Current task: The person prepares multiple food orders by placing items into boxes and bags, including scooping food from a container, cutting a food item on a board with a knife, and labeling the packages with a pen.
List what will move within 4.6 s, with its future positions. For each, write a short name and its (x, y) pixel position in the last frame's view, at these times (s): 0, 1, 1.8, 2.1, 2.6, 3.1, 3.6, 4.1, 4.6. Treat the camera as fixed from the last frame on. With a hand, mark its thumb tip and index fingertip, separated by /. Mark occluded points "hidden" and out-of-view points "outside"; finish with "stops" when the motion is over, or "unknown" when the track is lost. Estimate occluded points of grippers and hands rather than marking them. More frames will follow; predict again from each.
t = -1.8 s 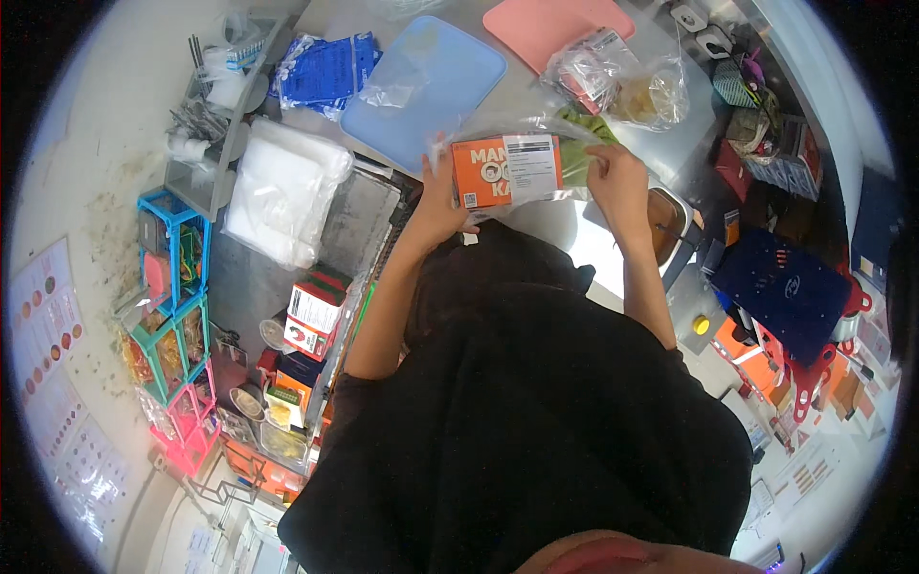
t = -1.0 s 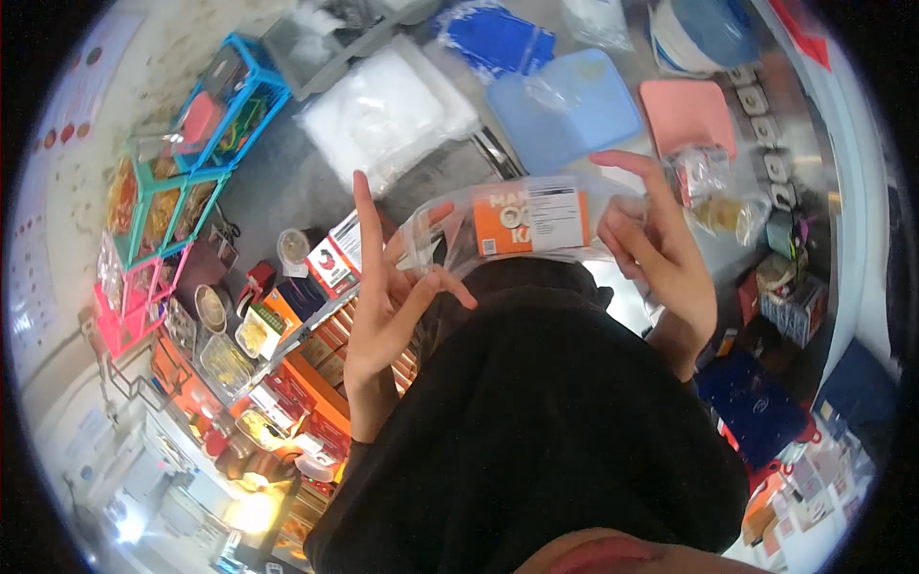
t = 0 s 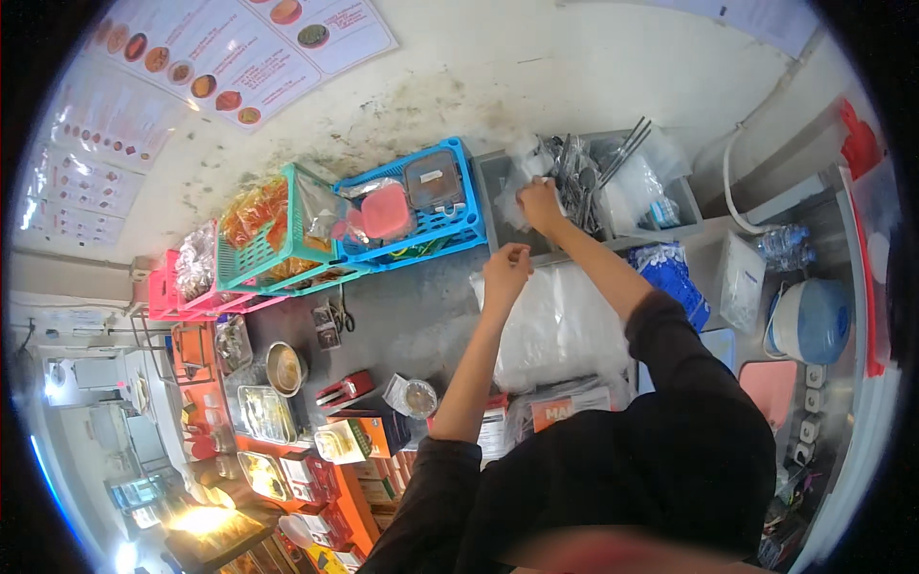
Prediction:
orange food box: (570, 409) (570, 409) (570, 409) (568, 423) (571, 406) (576, 425) (622, 454) (567, 347) (572, 344)
clear plastic carrier bag: (570, 400) (570, 400) (569, 421) (569, 442) (569, 410) (571, 422) (601, 431) (567, 348) (576, 338)
thin clear plastic glove: (517, 198) (486, 294) (522, 417) hidden hidden hidden hidden hidden hidden
left hand: (526, 244)/(527, 240) (484, 307)/(474, 297) (517, 461)/(494, 417) (530, 488)/(500, 428) (553, 423)/(553, 405) (576, 433)/(579, 408) (598, 445)/(610, 437) (582, 361)/(584, 343) (584, 351)/(580, 340)
right hand: (527, 202)/(527, 197) (514, 285)/(509, 271) (541, 437)/(535, 423) (642, 474)/(632, 450) (570, 418)/(580, 399) (542, 449)/(544, 439) (558, 403)/(557, 400) (544, 398)/(543, 397) (519, 226)/(521, 221)

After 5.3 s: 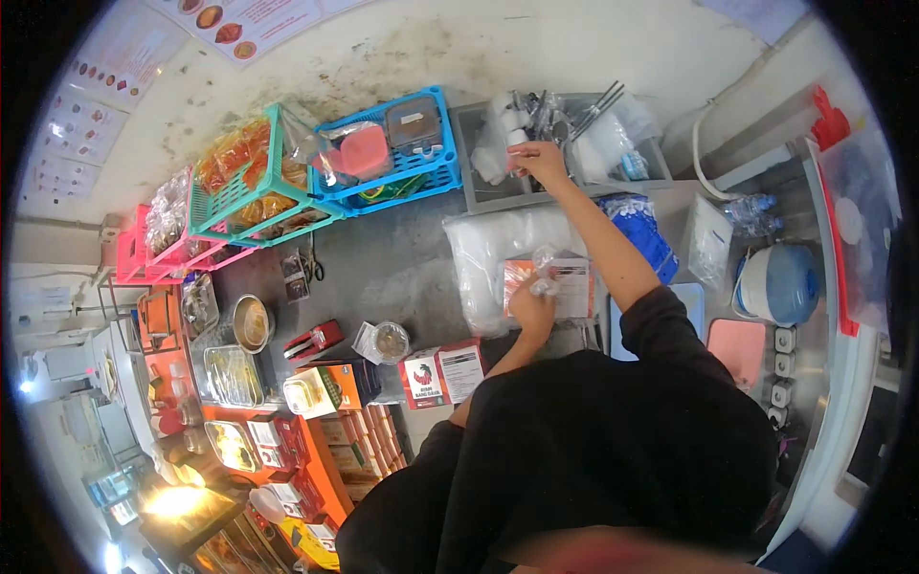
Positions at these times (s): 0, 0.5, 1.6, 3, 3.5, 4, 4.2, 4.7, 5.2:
orange food box: (550, 288) (550, 288) (550, 288) (557, 282) (584, 314) (678, 400) (694, 399) (693, 435) (693, 435)
clear plastic carrier bag: (547, 284) (546, 282) (544, 291) (563, 287) (588, 328) (679, 400) (698, 397) (699, 432) (699, 432)
red and white food box with rooster logo: (442, 376) (442, 376) (442, 376) (442, 376) (442, 376) (442, 376) (444, 367) (441, 352) (454, 369)
left hand: (551, 279)/(548, 272) (538, 258)/(538, 269) (532, 286)/(532, 280) (540, 278)/(532, 268) (494, 295)/(492, 283) (526, 370)/(532, 363) (457, 377)/(452, 365) (412, 364)/(410, 358) (435, 373)/(425, 360)
right hand: (512, 156)/(509, 151) (558, 285)/(559, 282) (551, 277)/(575, 263) (552, 266)/(551, 248) (528, 320)/(540, 291) (674, 400)/(690, 397) (714, 397)/(729, 400) (524, 299)/(519, 286) (535, 260)/(534, 259)

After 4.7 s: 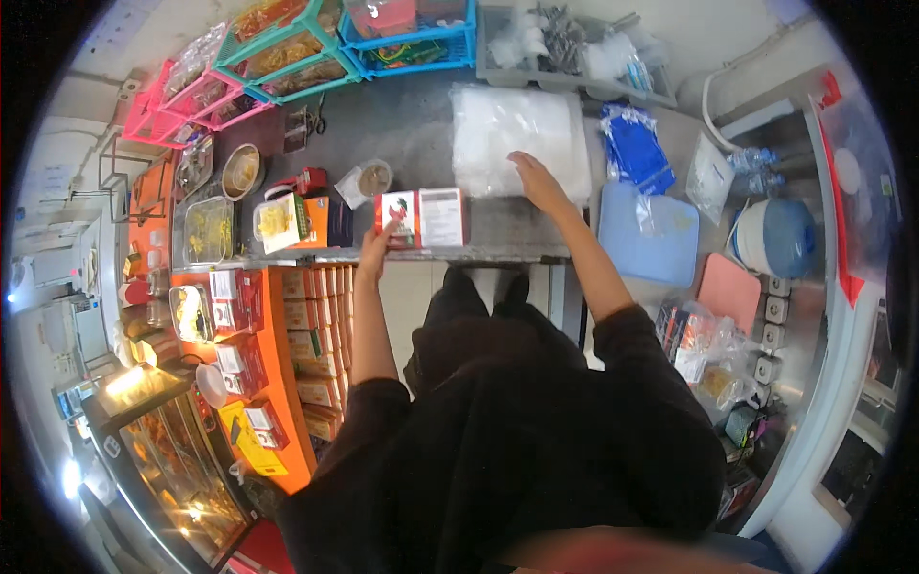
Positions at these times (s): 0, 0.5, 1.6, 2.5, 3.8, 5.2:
clear plastic carrier bag: hidden (526, 141) (643, 187) (536, 227) (534, 232) (526, 232)
left hand: (389, 221)/(388, 221) (411, 230)/(402, 220) (488, 193)/(490, 189) (483, 201)/(497, 186) (483, 248)/(483, 210) (501, 237)/(503, 207)
right hand: (514, 171)/(511, 158) (530, 145)/(530, 143) (686, 196)/(690, 196) (591, 197)/(584, 178) (593, 235)/(583, 187) (539, 232)/(522, 203)

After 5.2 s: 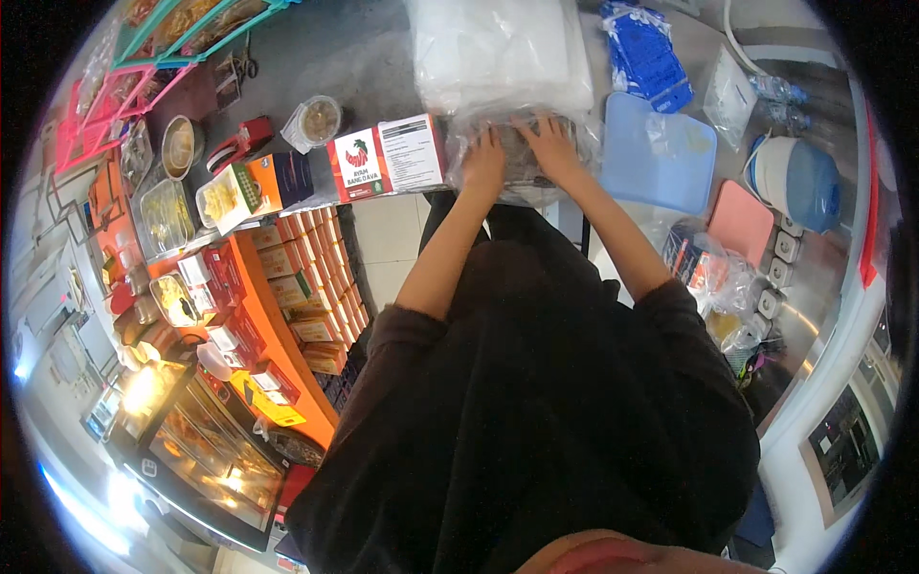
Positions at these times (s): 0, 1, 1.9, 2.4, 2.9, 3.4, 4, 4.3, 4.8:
red and white food box with rooster logo: (385, 158) (431, 200) (538, 151) (538, 151) (538, 151) (538, 151) (538, 151) (558, 148) (548, 139)
clear plastic carrier bag: (520, 146) (522, 132) (528, 152) (495, 176) (518, 174) (471, 151) (476, 139) (468, 148) (500, 149)
small lidded sauce cup: (319, 119) (319, 119) (319, 119) (319, 119) (415, 159) (460, 167) (465, 161) (467, 158) (471, 153)
left hand: (491, 154)/(491, 119) (392, 202)/(370, 165) (480, 168)/(477, 151) (471, 175)/(468, 150) (471, 171)/(466, 153) (447, 172)/(450, 152) (448, 168)/(456, 149) (458, 154)/(463, 132) (474, 163)/(449, 122)
right hand: (536, 146)/(515, 115) (478, 151)/(476, 137) (476, 171)/(474, 163) (384, 133)/(367, 114) (421, 174)/(390, 128) (458, 174)/(448, 144) (478, 169)/(470, 145) (493, 149)/(486, 130) (578, 157)/(584, 106)

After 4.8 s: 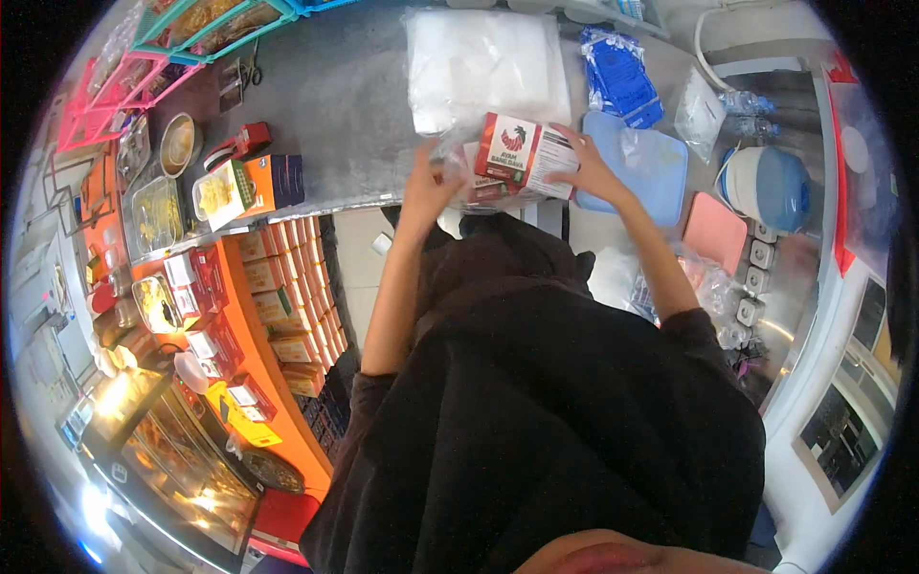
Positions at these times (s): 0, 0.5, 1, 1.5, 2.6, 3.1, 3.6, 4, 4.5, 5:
red and white food box with rooster logo: (526, 155) (503, 167) (527, 167) (514, 166) (513, 161) (511, 159) (488, 148) stops
small lidded sauce cup: (454, 166) (439, 177) (452, 176) hidden (440, 172) (437, 165) (411, 170) stops
thin clear plastic glove: hidden hidden hidden hidden hidden hidden outside outside outside (399, 11)
left hand: (457, 175)/(434, 137) (447, 160)/(402, 118) (460, 172)/(406, 127) (492, 192)/(499, 128) (427, 161)/(413, 121) (392, 177)/(336, 134) (359, 162)/(339, 133) (346, 56)/(336, 39) outside (395, 16)/(391, 25)
right hand: (554, 170)/(558, 123) (540, 187)/(523, 123) (553, 133)/(542, 124) (552, 139)/(538, 121) (588, 128)/(580, 108) (600, 141)/(595, 156) outside outside outside outside

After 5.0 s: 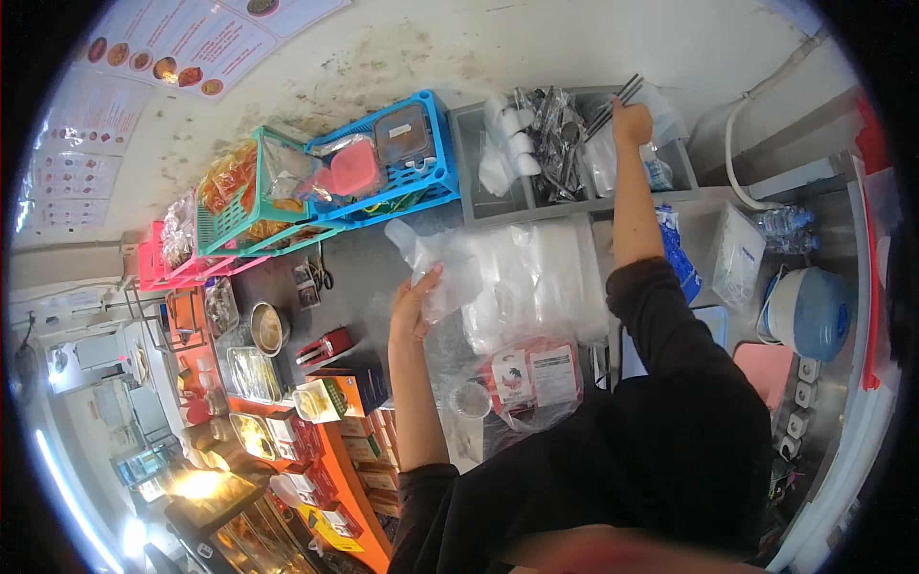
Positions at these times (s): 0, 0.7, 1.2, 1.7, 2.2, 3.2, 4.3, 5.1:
red and white food box with rooster logo: (533, 377) (533, 377) (533, 377) (533, 377) (533, 377) (533, 377) (530, 372) (417, 354)
clear plastic carrier bag: (517, 387) (517, 387) (517, 387) (529, 391) (522, 366) (503, 416) (496, 404) (406, 378)
thin clear plastic glove: (438, 265) (494, 228) (494, 184) (630, 464) (508, 345) hidden hidden hidden
bunch of thin black ties: (615, 105) (550, 170) (668, 191) hidden hidden hidden hidden hidden
left hand: (436, 267)/(436, 263) (540, 171)/(526, 158) (461, 147)/(437, 137) (487, 415)/(481, 394) (447, 430)/(444, 405) (461, 455)/(410, 407) (524, 396)/(521, 381) (430, 378)/(424, 370)
right hand: (616, 96)/(631, 107) (554, 152)/(556, 149) (664, 160)/(654, 146) (667, 417)/(624, 393) (497, 346)/(490, 337) (601, 443)/(577, 397) (449, 435)/(433, 415) (478, 384)/(474, 378)

